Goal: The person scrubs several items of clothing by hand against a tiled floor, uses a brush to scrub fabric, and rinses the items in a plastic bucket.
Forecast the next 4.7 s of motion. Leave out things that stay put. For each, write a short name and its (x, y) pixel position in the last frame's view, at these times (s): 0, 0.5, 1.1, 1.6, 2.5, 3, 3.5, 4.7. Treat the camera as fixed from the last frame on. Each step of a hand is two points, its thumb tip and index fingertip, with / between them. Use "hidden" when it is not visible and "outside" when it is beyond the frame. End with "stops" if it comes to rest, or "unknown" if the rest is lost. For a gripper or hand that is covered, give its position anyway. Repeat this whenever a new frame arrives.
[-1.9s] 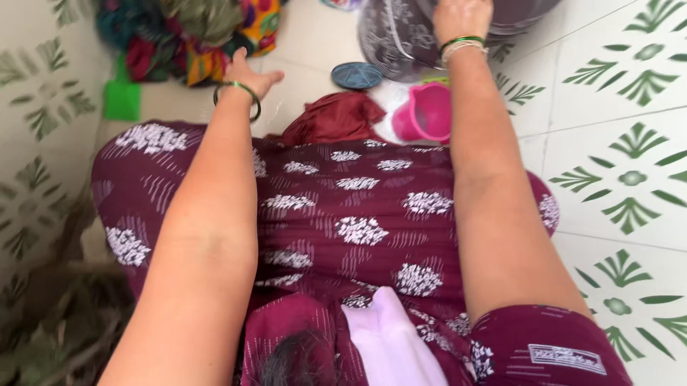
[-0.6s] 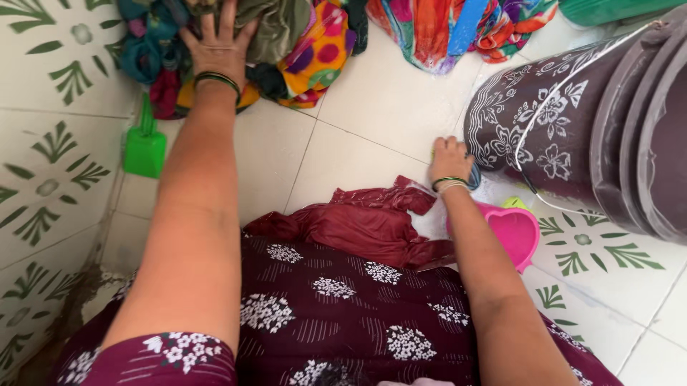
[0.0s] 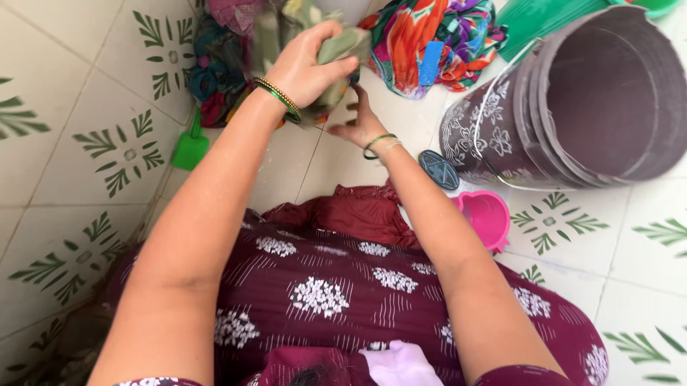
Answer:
olive green floral garment: (306, 54) (378, 128) (380, 116) (356, 117) (376, 111) (394, 104) (327, 128) (331, 139)
left hand: (352, 65)/(335, 51) (361, 133)/(344, 75) (363, 90)/(385, 65) (325, 63)/(341, 34) (289, 31)/(295, 42) (324, 56)/(297, 42) (287, 183)/(266, 130) (275, 169)/(250, 156)
right hand: (336, 132)/(355, 90) (416, 93)/(409, 85) (377, 145)/(418, 80) (374, 162)/(410, 131) (505, 91)/(517, 81) (374, 152)/(377, 121) (393, 96)/(401, 86) (369, 128)/(372, 120)

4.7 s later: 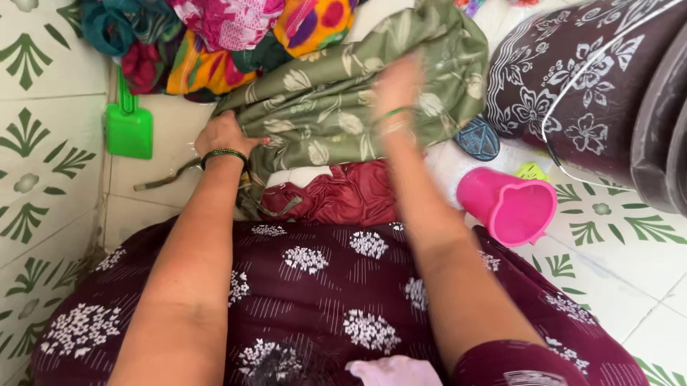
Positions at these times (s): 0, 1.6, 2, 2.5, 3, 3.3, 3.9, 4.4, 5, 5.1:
olive green floral garment: (343, 96) (305, 111) (347, 129) (288, 189) stops
pink plastic mug: (510, 205) (514, 227) (520, 206) (475, 296) (329, 154) (365, 171) (373, 166) stops
grey-brown floral bucket: (601, 91) (601, 91) (601, 91) (601, 91) (679, 118) (655, 108) (516, 62) (564, 66) (565, 78) (574, 81)
left hand: (268, 144)/(231, 124) (283, 79)/(248, 1) (304, 164)/(275, 111) (382, 179)/(393, 173) (288, 144)/(273, 105) (356, 127)/(316, 79) (433, 142)/(399, 107) (430, 145)/(387, 108) (417, 151)/(377, 121) (422, 149)/(382, 120)
right hand: (393, 73)/(398, 59) (488, 204)/(513, 195) (516, 243)/(507, 227) (421, 263)/(446, 214) outside outside outside outside outside outside

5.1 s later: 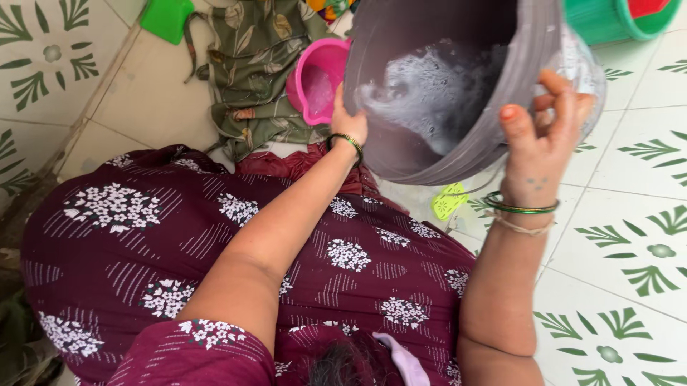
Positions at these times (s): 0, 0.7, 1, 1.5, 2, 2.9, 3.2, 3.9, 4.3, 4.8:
pink plastic mug: (319, 81) (319, 81) (319, 81) (319, 81) (319, 81) (319, 81) (347, 88) (383, 134) (427, 209) (444, 202)
grey-brown floral bucket: (467, 86) (494, 88) (501, 85) (526, 78) (516, 61) (547, 128) (546, 128) (507, 148) stops
left hand: (362, 112)/(338, 83) (372, 120)/(354, 103) (376, 120)/(361, 104) (388, 117)/(374, 100) (399, 125)/(380, 98) (499, 126)/(485, 82) (375, 77)/(359, 42) (359, 128)/(352, 117) (418, 193)/(428, 178) (396, 163)/(391, 150)
right hand: (506, 107)/(536, 80) (481, 135)/(523, 86) (470, 135)/(515, 89) (458, 153)/(487, 101) (431, 111)/(464, 87) (500, 168)/(553, 140) (541, 147)/(584, 134) (423, 160)/(439, 144) (483, 189)/(496, 173) (411, 130)/(420, 126)

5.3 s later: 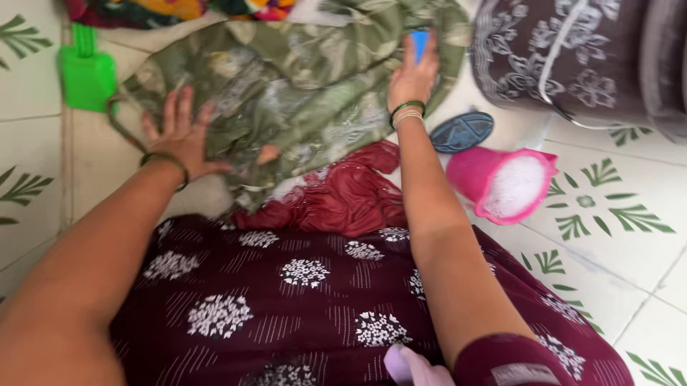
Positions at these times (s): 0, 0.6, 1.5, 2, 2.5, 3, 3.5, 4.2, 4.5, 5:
olive green floral garment: (301, 91) (310, 81) (326, 75) (328, 83) (313, 87) (320, 91) (293, 92) (287, 84) (295, 89) (328, 118)
blue soap bar: (419, 45) (445, 23) (254, 86) (231, 68) (218, 70) (262, 62) (375, 44) (336, 40) (365, 39) (378, 117)
left hand: (227, 167)/(206, 98) (210, 152)/(212, 103) (202, 139)/(205, 90) (242, 144)/(215, 83) (226, 141)/(204, 92) (228, 143)/(210, 97) (223, 142)/(207, 97) (214, 144)/(204, 92) (214, 143)/(200, 94) (288, 126)/(262, 100)
right hand: (391, 70)/(402, 35) (421, 45)/(433, 14) (277, 114)/(271, 94) (268, 90)/(270, 67) (228, 95)/(209, 69) (259, 97)/(251, 70) (349, 63)/(358, 39) (329, 72)/(333, 60) (350, 71)/(344, 44) (387, 124)/(393, 94)

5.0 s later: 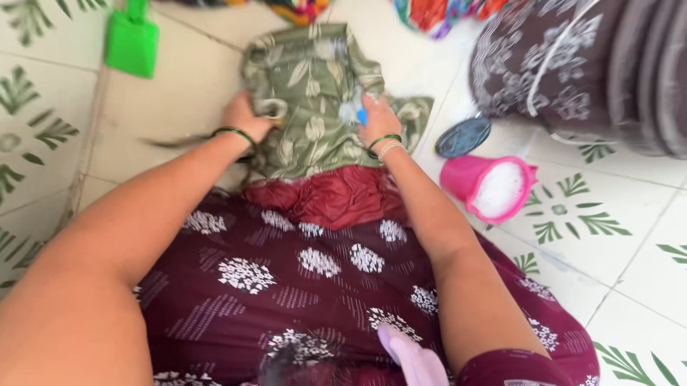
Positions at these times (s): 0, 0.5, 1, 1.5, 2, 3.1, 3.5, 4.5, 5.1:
olive green floral garment: (317, 107) (385, 66) (343, 54) (341, 73) (331, 58) (318, 76) (325, 70) (327, 72) (313, 73)
blue soap bar: (363, 115) (498, 103) (300, 67) (252, 59) (284, 31) (412, 38) (389, 57) (209, 51) (362, 81)
left hand: (278, 115)/(253, 88) (282, 118)/(299, 105) (239, 123)/(222, 58) (244, 130)/(198, 46) (243, 129)/(191, 40) (242, 138)/(196, 49) (245, 129)/(199, 40) (241, 124)/(195, 44) (236, 135)/(188, 47)
right hand: (371, 121)/(378, 93) (485, 105)/(505, 82) (296, 92)/(301, 78) (244, 89)/(232, 58) (279, 63)/(284, 39) (385, 53)/(396, 34) (381, 83)/(373, 56) (233, 73)/(232, 51) (376, 75)/(367, 39)

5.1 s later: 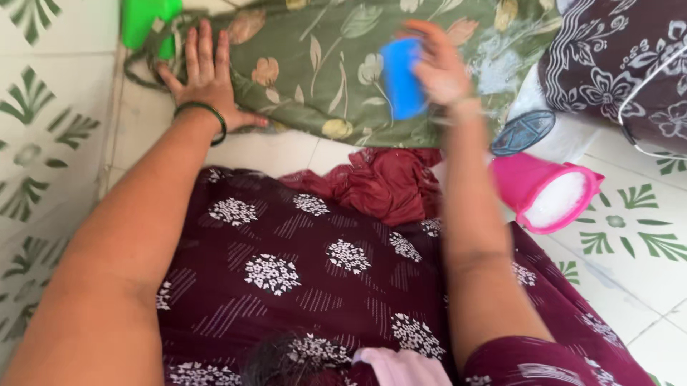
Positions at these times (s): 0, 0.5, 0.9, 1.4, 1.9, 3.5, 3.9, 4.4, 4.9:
olive green floral garment: (349, 66) (361, 68) (360, 67) (374, 63) (368, 62) (358, 60) (373, 65) stops
blue soap bar: (403, 78) (508, 70) (388, 71) (256, 54) (286, 26) (510, 72) (291, 23) (245, 29) (367, 5)
left hand: (263, 129)/(216, 31) (265, 127)/(220, 26) (270, 128)/(227, 28) (271, 126)/(224, 23) (268, 128)/(223, 30) (264, 125)/(216, 22) (265, 120)/(223, 22) (266, 129)/(217, 30) (282, 129)/(237, 31)
right hand: (418, 73)/(414, 31) (481, 59)/(502, 44) (385, 86)/(382, 74) (294, 76)/(278, 50) (305, 57)/(294, 41) (468, 67)/(489, 50) (306, 63)/(293, 43) (266, 65)/(260, 44) (477, 52)/(512, 19)

